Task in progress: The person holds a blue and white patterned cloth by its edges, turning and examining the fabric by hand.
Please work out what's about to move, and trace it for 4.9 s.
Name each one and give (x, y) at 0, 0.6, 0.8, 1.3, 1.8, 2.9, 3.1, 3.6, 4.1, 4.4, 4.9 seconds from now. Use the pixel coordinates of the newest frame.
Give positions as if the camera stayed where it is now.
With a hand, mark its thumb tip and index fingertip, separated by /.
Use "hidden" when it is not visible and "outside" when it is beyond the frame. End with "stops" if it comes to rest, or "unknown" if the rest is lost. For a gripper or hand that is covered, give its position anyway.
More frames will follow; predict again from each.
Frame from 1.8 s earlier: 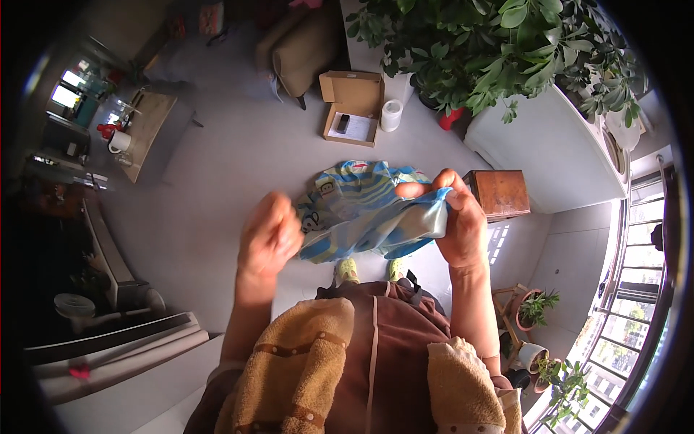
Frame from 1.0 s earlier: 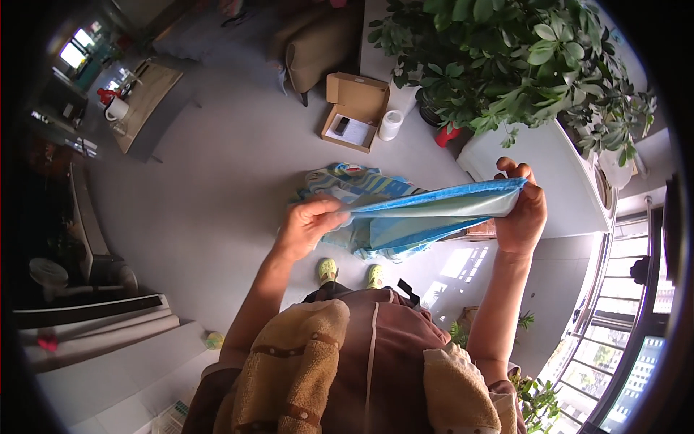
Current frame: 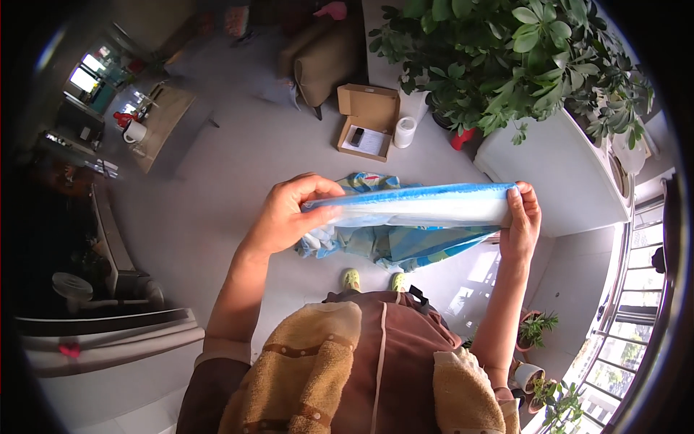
blue and white patterned cloth: (396, 219) (397, 221) (388, 218) (377, 217) (391, 217) (416, 205) (418, 199) (410, 214) (383, 215) (405, 212) (427, 210)
left hand: (338, 212)/(341, 198) (379, 196)/(380, 198) (374, 210)/(378, 197) (350, 210)/(350, 201) (367, 212)/(366, 216) (397, 227)/(401, 212) (395, 221)/(397, 215) (231, 247)/(235, 249) (336, 238)/(338, 217) (372, 200)/(371, 218) (390, 194)/(383, 201)
right hand: (514, 189)/(514, 190) (418, 210)/(431, 174) (403, 211)/(411, 195) (410, 220)/(411, 207) (398, 257)/(388, 238) (416, 217)/(393, 218) (422, 203)/(392, 222) (439, 187)/(398, 213) (387, 186)/(376, 207) (416, 256)/(415, 247) (460, 229)/(444, 227)

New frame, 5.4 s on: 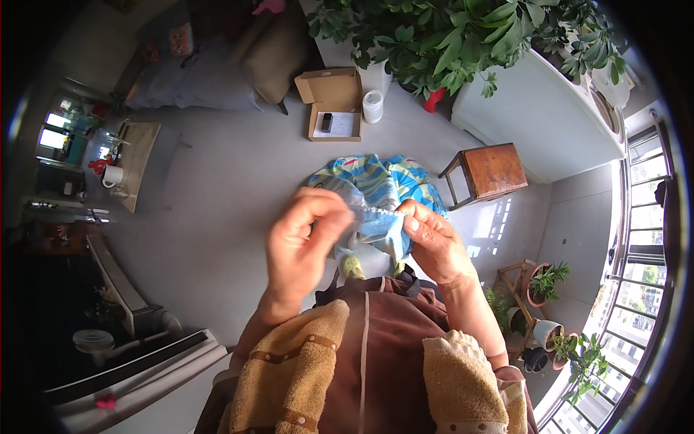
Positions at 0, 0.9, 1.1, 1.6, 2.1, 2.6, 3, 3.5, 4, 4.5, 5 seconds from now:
blue and white patterned cloth: (376, 206) (370, 209) (366, 206) (351, 221) (361, 215) (379, 206) (396, 206) (380, 202) (385, 202) (392, 195) (382, 205)
left hand: (339, 216)/(339, 213) (309, 197)/(309, 189) (310, 197)/(305, 192) (270, 201)/(264, 217) (247, 202)/(249, 212) (272, 194)/(274, 183) (342, 206)/(347, 199) (350, 239)/(348, 228) (351, 224)/(347, 221) (391, 223)/(390, 220) (258, 324)/(253, 308)
right hand: (413, 218)/(398, 221) (372, 159)/(369, 165) (431, 144)/(432, 151) (448, 231)/(456, 232) (469, 233)/(482, 241) (514, 197)/(521, 204) (387, 225)/(351, 244) (425, 195)/(380, 187) (427, 203)/(374, 195) (426, 204)/(371, 197) (445, 189)/(388, 185)

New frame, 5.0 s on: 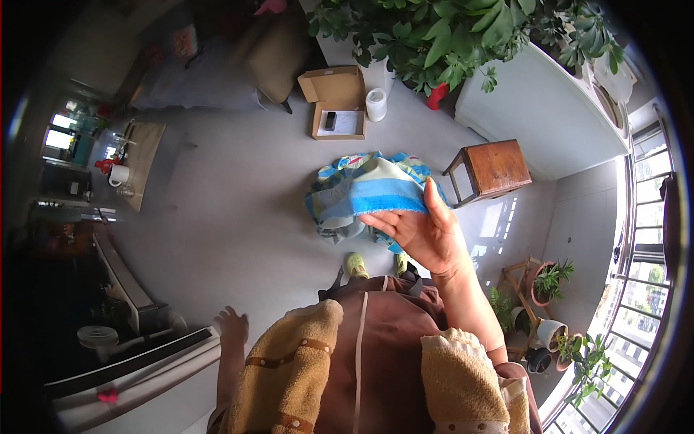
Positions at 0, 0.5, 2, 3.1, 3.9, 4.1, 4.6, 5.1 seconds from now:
blue and white patterned cloth: (374, 195) (369, 193) (371, 209) (375, 200) (373, 203) (374, 208) (380, 191) (355, 216)
left hand: (258, 317)/(253, 301) (328, 196)/(335, 189) (329, 207)/(338, 190) (313, 196)/(306, 189) (355, 235)/(344, 226) (382, 254)/(365, 232) (386, 241)/(387, 233) (294, 184)/(298, 177)
right hand: (436, 178)/(381, 176) (389, 123)/(386, 148) (416, 178)/(412, 167) (458, 179)/(463, 177) (381, 213)/(379, 198) (381, 219)/(389, 207) (389, 221)/(391, 210) (374, 211)/(366, 214)

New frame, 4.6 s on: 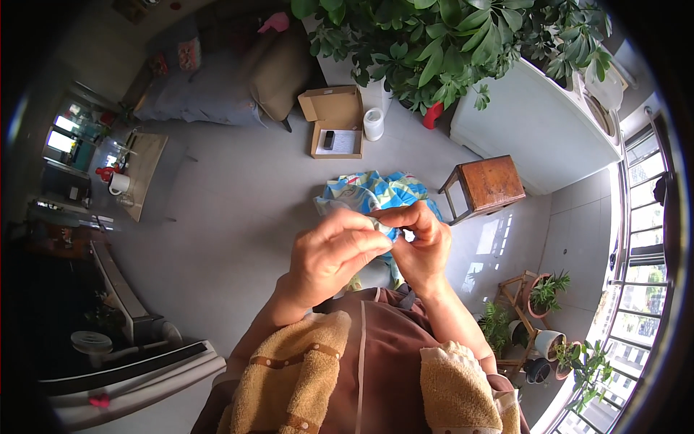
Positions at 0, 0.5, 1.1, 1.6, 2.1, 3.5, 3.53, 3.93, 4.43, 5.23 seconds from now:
blue and white patterned cloth: (374, 202) (351, 225) (341, 229) (389, 218) (375, 217) (373, 224) (373, 224) (372, 220) (363, 214) (371, 209)
left hand: (380, 248)/(381, 239) (294, 195)/(297, 189) (341, 220)/(340, 195) (337, 228)/(345, 225) (321, 217)/(326, 211) (349, 231)/(348, 220) (349, 230)/(347, 221) (214, 220)/(224, 229) (219, 282)/(209, 269) (348, 228)/(353, 219)
right hand: (383, 231)/(384, 220) (368, 220)/(361, 223) (343, 180)/(358, 192) (493, 140)/(481, 133) (482, 147)/(477, 151) (407, 218)/(394, 214) (407, 217)/(393, 213) (393, 211)/(383, 212) (380, 191)/(373, 208) (383, 195)/(379, 205)

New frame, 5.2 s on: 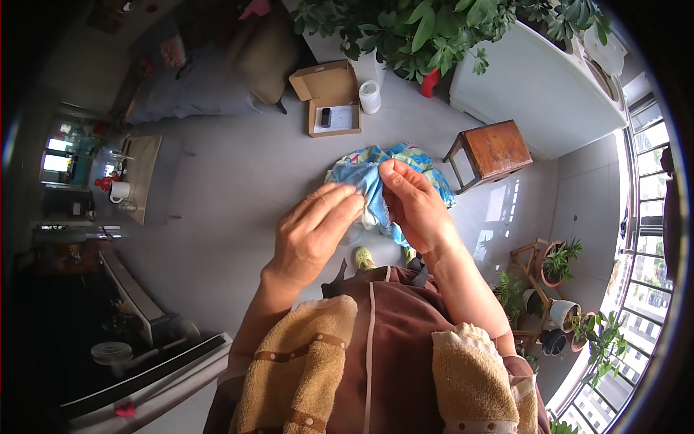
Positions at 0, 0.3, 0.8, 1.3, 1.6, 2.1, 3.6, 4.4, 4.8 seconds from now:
blue and white patterned cloth: (374, 187) (361, 191) (373, 194) (380, 191) (379, 189) (388, 204) (385, 193) (392, 125) (312, 145)
left hand: (350, 210)/(354, 200) (376, 250)/(378, 249) (354, 206)/(348, 186) (376, 227)/(372, 211) (384, 223)/(382, 216) (260, 306)/(259, 300) (348, 211)/(354, 199) (264, 140)/(270, 132) (163, 123)/(169, 119)
right hand: (386, 171)/(382, 182) (369, 181)/(366, 196) (382, 175)/(372, 190) (392, 170)/(384, 176) (390, 170)/(383, 182) (374, 185)/(369, 198) (431, 204)/(438, 198) (552, 12)/(553, 17) (498, 47)/(500, 55)

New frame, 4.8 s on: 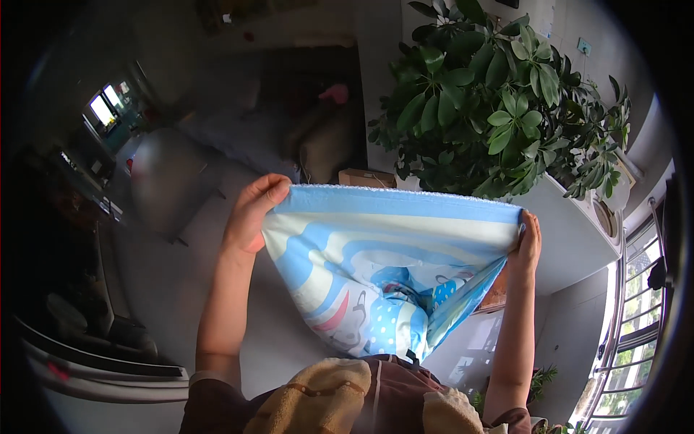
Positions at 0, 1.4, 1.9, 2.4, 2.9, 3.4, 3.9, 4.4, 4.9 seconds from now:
blue and white patterned cloth: (388, 260) (415, 309) (427, 306) (429, 311) (425, 315) (431, 314) (437, 322) (433, 325) (425, 329)
left hand: (285, 187)/(289, 185) (381, 307)/(379, 302) (423, 320)/(422, 298) (354, 277)/(361, 276) (418, 309)/(410, 304) (422, 307)/(430, 295) (423, 319)/(419, 314) (419, 335)/(408, 324) (420, 318)/(432, 299)
right hand: (526, 212)/(525, 218) (461, 289)/(451, 261) (464, 287)/(458, 262) (472, 293)/(466, 266) (458, 290)/(444, 274) (461, 293)/(438, 273) (440, 296)/(436, 286) (424, 311)/(420, 298) (418, 308)/(421, 299)

